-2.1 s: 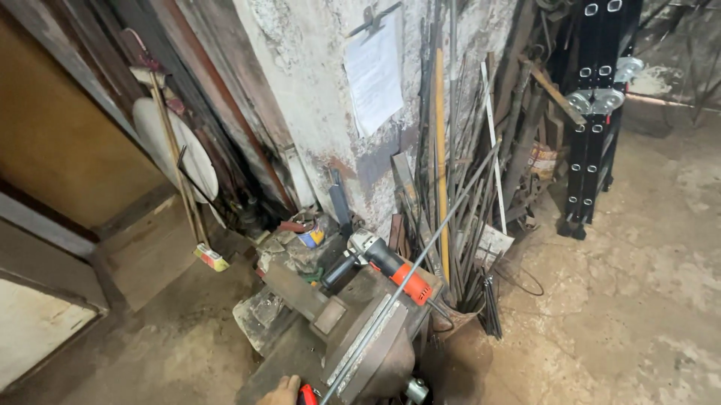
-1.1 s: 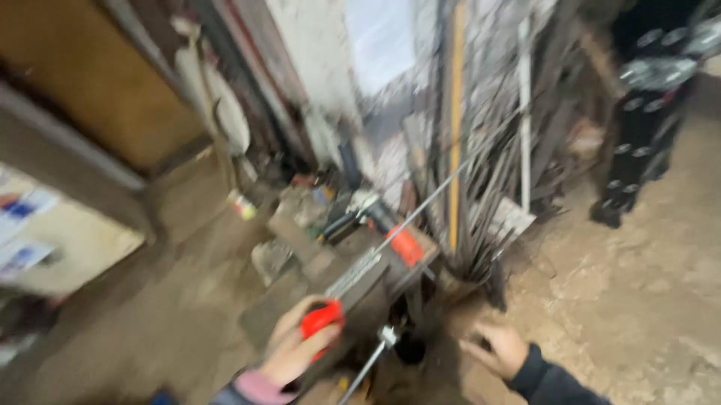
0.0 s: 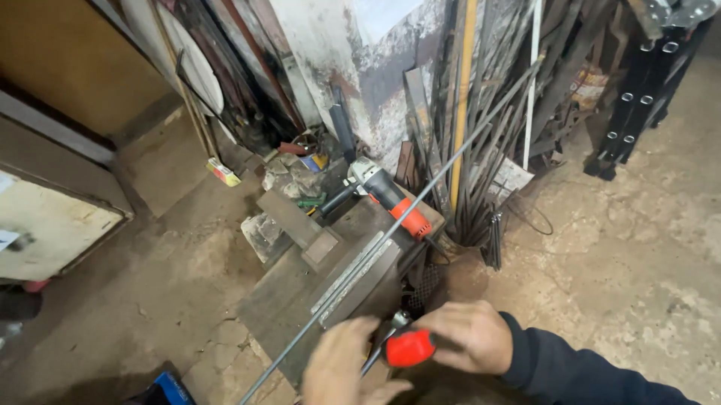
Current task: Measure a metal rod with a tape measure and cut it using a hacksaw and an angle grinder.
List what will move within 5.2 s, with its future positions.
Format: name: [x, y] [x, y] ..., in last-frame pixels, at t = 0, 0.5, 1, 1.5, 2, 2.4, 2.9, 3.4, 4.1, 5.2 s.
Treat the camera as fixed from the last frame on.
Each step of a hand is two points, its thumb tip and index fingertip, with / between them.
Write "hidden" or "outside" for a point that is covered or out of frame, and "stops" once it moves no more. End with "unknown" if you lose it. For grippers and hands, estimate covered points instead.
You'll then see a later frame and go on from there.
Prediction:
red tape measure: [410, 348] [415, 340] [338, 291] [341, 284] [364, 259] [364, 266] [367, 275] [355, 260] [345, 281] [341, 291]
hacksaw with yellow handle: hidden hidden hidden hidden hidden hidden [379, 190] [442, 181] [548, 218] [437, 227]
left hand: [395, 383]/[371, 332] [408, 349]/[408, 318] unknown
right hand: [430, 352]/[416, 318] [433, 331]/[436, 318] [536, 79]/[531, 88] [527, 65]/[518, 75] [533, 63]/[527, 70] [436, 207]/[431, 194] [394, 206]/[389, 199] [442, 201]/[445, 199] [572, 221]/[553, 242] [468, 232]/[461, 260]

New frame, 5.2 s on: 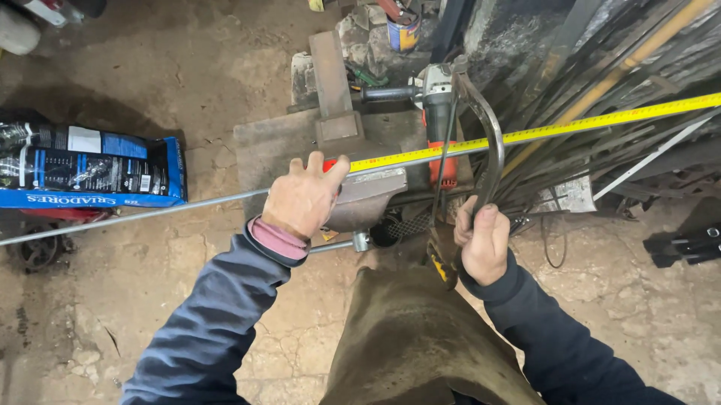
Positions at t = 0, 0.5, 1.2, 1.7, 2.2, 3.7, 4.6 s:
red tape measure: [331, 170] [333, 169] [333, 168] [333, 168] [334, 166] [280, 147] [281, 157]
left hand: [333, 188]/[340, 163] [337, 187]/[337, 172] [337, 187]/[337, 171] [336, 184]/[336, 171] [336, 185]/[336, 170] [289, 156]/[272, 126] [482, 326]/[454, 292]
right hand: [495, 208]/[465, 228] [487, 208]/[461, 226] [487, 208]/[460, 225] [486, 207]/[460, 226] [483, 208]/[459, 225] [481, 208]/[458, 229] [483, 151]/[472, 191]

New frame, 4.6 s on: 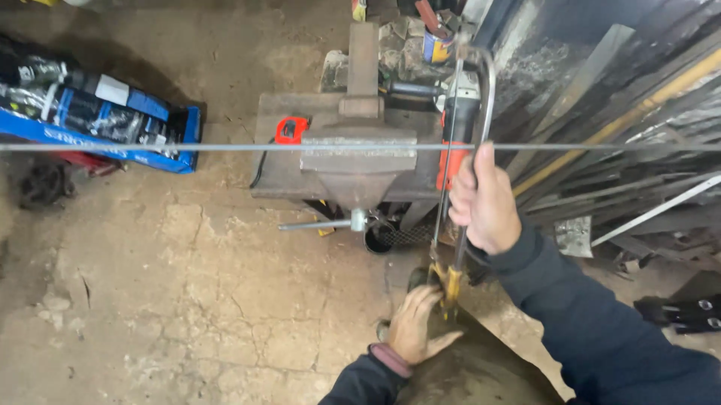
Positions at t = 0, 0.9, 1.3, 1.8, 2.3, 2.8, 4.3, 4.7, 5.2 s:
hacksaw with yellow handle: [465, 180] [485, 211] [490, 184] [496, 186] [521, 230] [481, 139] [490, 105] stops
orange and black angle grinder: [457, 126] [457, 126] [457, 126] [457, 126] [457, 126] [457, 126] [492, 261] [498, 221] [489, 199]
left hand: [458, 335]/[438, 295] [490, 331]/[470, 344] [499, 303]/[473, 296] [501, 316]/[476, 317] [443, 348]/[427, 322] [470, 185]/[443, 176] [439, 332]/[446, 329] [473, 301]/[466, 284] [476, 271]/[461, 254]
right hand: [492, 147]/[474, 187] [466, 156]/[475, 161] [462, 155]/[470, 162] [516, 138]/[485, 150] [518, 249]/[520, 249] [473, 166]/[477, 164] [462, 352]/[472, 338] [468, 301]/[492, 293] [459, 278]/[490, 271]

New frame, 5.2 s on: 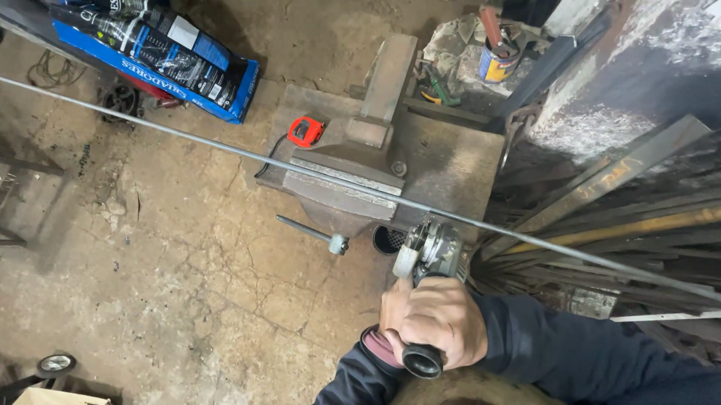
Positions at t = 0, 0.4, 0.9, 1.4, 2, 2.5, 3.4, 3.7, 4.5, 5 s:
orange and black angle grinder: [434, 270] [437, 269] [442, 268] [443, 267] [443, 266] [445, 263] [445, 260] [445, 262] [448, 265] [447, 285]
left hand: [433, 319]/[430, 292] [407, 322]/[413, 314] [461, 294]/[428, 272] [464, 293]/[436, 267] [464, 292]/[433, 265] [465, 290]/[435, 263] [465, 290]/[441, 262] [465, 289]/[433, 253] [466, 285]/[444, 260] [454, 315]/[444, 284]
right hand: [390, 333]/[422, 339] [392, 344]/[420, 334] [552, 249]/[580, 239] [553, 244]/[580, 247] [553, 246]/[581, 239] [553, 245]/[579, 240] [552, 244]/[580, 243] [551, 246]/[579, 244] [552, 244]/[577, 246] [569, 258]/[595, 254]

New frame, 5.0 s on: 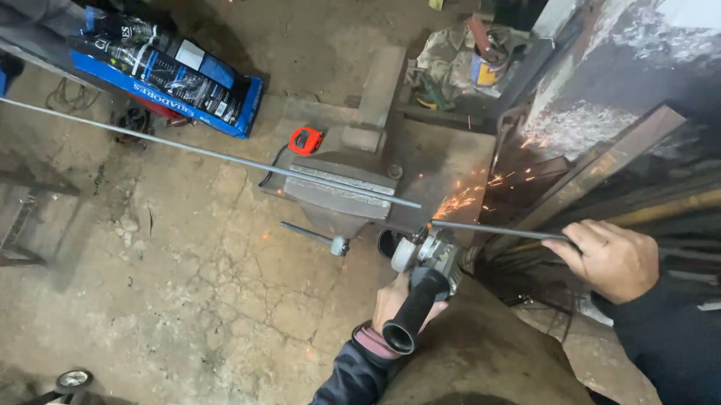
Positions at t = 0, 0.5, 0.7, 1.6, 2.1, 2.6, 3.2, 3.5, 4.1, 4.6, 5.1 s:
orange and black angle grinder: [428, 273] [434, 304] [418, 317] [427, 330] [486, 234] [475, 193] [462, 177] [451, 175] [465, 172] stops
short metal rod piece: [558, 237] [569, 272] [579, 300] [589, 313] [682, 397] outside [513, 332] [511, 325] hidden hidden hidden
steel vise handle: [312, 235] [312, 235] [312, 235] [312, 235] [312, 235] [312, 235] [312, 235] [312, 235] [312, 235] [312, 235] [333, 235]
left hand: [443, 306]/[432, 277] [445, 343]/[423, 306] [430, 358]/[420, 329] [426, 346]/[429, 325] [502, 241]/[498, 232] [500, 207]/[484, 192] [476, 221]/[453, 205] [463, 221]/[443, 200] [427, 300]/[415, 278] [280, 294]/[278, 276] [206, 192]/[194, 173]
right hand: [548, 243]/[572, 238] [550, 276]/[573, 272] [552, 300]/[574, 295] [595, 316]/[578, 325] [659, 399]/[650, 394] [598, 394]/[599, 391] [507, 327]/[508, 328] [500, 323]/[508, 324] [484, 378]/[494, 378] [319, 300]/[328, 290] [303, 238]/[309, 225]

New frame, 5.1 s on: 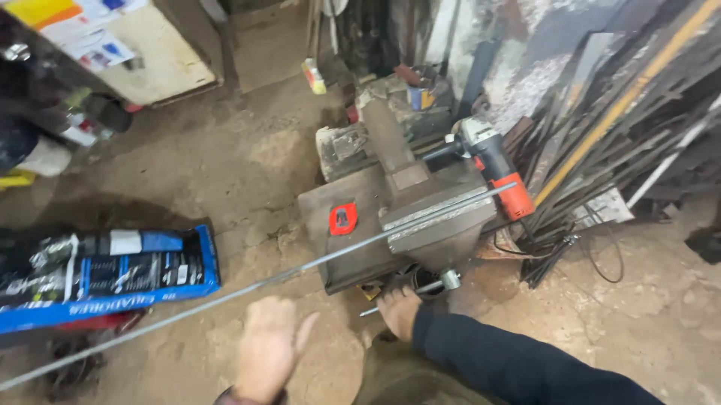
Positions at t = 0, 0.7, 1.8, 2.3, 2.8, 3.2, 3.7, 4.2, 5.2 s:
long metal rod: [265, 282] hidden [362, 275] [400, 242] [437, 231] [461, 217] [461, 220] [450, 217] [394, 251]
steel vise handle: [410, 295] [446, 285] [450, 291] [450, 291] [450, 291] [450, 291] [450, 291] [438, 297] [399, 301]
right hand: [387, 316]/[382, 301] [379, 291]/[383, 287] [392, 334]/[405, 338] [407, 222]/[389, 236] [471, 196]/[497, 174] [469, 196]/[495, 178] [482, 207]/[494, 193] [416, 309]/[423, 296] [370, 342]/[377, 322]

